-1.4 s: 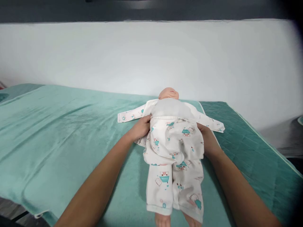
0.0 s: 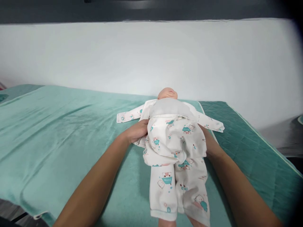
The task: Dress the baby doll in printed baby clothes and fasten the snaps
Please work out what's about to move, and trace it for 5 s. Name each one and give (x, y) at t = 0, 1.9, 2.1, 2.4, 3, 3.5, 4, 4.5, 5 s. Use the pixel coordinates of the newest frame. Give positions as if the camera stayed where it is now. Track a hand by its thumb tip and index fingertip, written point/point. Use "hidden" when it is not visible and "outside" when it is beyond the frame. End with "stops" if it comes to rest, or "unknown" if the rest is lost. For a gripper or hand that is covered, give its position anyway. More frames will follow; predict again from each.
printed baby pants: (177, 160) (175, 160) (175, 160) (173, 162) (172, 163) (172, 157) (172, 157) (171, 154) (170, 153)
right hand: (183, 134)/(181, 126) (183, 130)/(181, 127) (185, 129)/(185, 125) (191, 128)/(190, 121) (190, 127)/(189, 123) (188, 123)/(188, 121) (188, 120)/(189, 120) (189, 118)/(189, 119) (180, 108)/(182, 108)

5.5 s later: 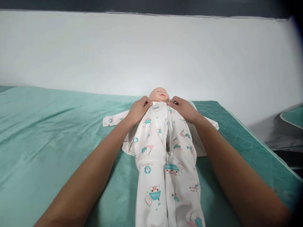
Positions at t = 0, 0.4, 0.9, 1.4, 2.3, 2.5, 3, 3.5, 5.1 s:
left hand: (152, 103)/(150, 106) (150, 104)/(151, 104) (143, 117)/(149, 112) (143, 127)/(145, 120) (142, 126)/(143, 124) (142, 130)/(145, 127) (142, 131)/(147, 126) (138, 129)/(140, 127) (148, 120)/(147, 120)
right hand: (168, 103)/(173, 108) (168, 103)/(170, 104) (184, 115)/(180, 112) (183, 124)/(179, 124) (180, 127)/(180, 125) (180, 128)/(178, 126) (181, 127)/(178, 126) (180, 128)/(182, 128) unknown

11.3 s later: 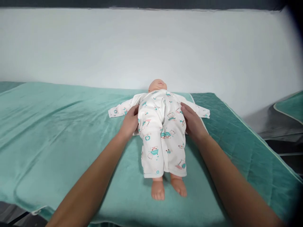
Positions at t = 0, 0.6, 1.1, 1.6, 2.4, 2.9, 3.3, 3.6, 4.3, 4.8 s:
printed baby pants: (162, 131) (163, 133) (163, 139) (163, 138) (161, 137) (162, 139) (162, 138) stops
left hand: (144, 114)/(145, 107) (149, 181)/(155, 175) (144, 205)/(153, 199) (147, 193)/(155, 187) (147, 188)/(145, 174) (140, 196)/(141, 183) (163, 198)/(169, 187) (167, 186)/(171, 181) (133, 143)/(138, 135) (150, 129)/(153, 126)
right hand: (181, 108)/(176, 104) (185, 174)/(180, 166) (195, 203)/(187, 197) (190, 195)/(176, 184) (172, 196)/(164, 186) (172, 203)/(162, 196) (197, 200)/(195, 184) (187, 188)/(184, 181) (195, 146)/(185, 138) (177, 132)/(173, 130)

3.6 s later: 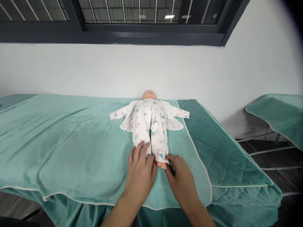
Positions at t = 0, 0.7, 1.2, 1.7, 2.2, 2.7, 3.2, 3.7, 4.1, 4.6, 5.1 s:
printed baby pants: (150, 129) (150, 132) (151, 132) (152, 129) (152, 129) (150, 132) (146, 136) stops
printed baby snap shirt: (129, 114) (129, 114) (129, 114) (129, 114) (129, 114) (129, 114) (128, 117) (129, 117) (129, 119) (138, 118) (143, 119)
left hand: (152, 161)/(155, 159) (129, 136)/(133, 130) (142, 126)/(145, 125) (143, 129)/(145, 125) (144, 127)/(144, 123) (139, 128)/(140, 123) (133, 138)/(132, 141) (126, 133)/(128, 132) (120, 128)/(119, 131) (117, 127)/(116, 131) (122, 126)/(123, 126)
right hand: (167, 165)/(165, 160) (174, 137)/(168, 132) (163, 129)/(161, 128) (163, 131)/(161, 128) (161, 130)/(158, 128) (162, 133)/(158, 132) (167, 137)/(162, 138) (174, 134)/(169, 133) (175, 127)/(180, 131) (155, 127)/(152, 126) (154, 115)/(152, 116)

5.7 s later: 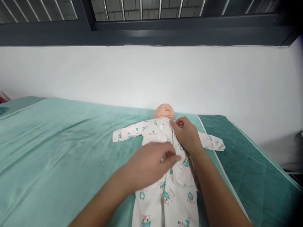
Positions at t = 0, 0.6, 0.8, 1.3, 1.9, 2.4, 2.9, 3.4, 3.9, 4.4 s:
printed baby snap shirt: (163, 137) (169, 147) stops
left hand: (175, 153)/(172, 161) (168, 114)/(168, 117) (169, 117)/(169, 118) (167, 119)/(168, 118) (168, 122)/(167, 115) (167, 126)/(168, 115) (165, 125)/(168, 116) (166, 120)/(168, 122) (165, 120)/(168, 122) (162, 120)/(167, 119)
right hand: (171, 122)/(175, 125) (174, 120)/(173, 124) (174, 118)/(172, 119) (170, 122)/(167, 119) (168, 126)/(167, 121) (168, 127)/(167, 122) (168, 127)/(168, 120) (171, 124)/(170, 121) (172, 124)/(169, 121) (177, 122)/(174, 122)

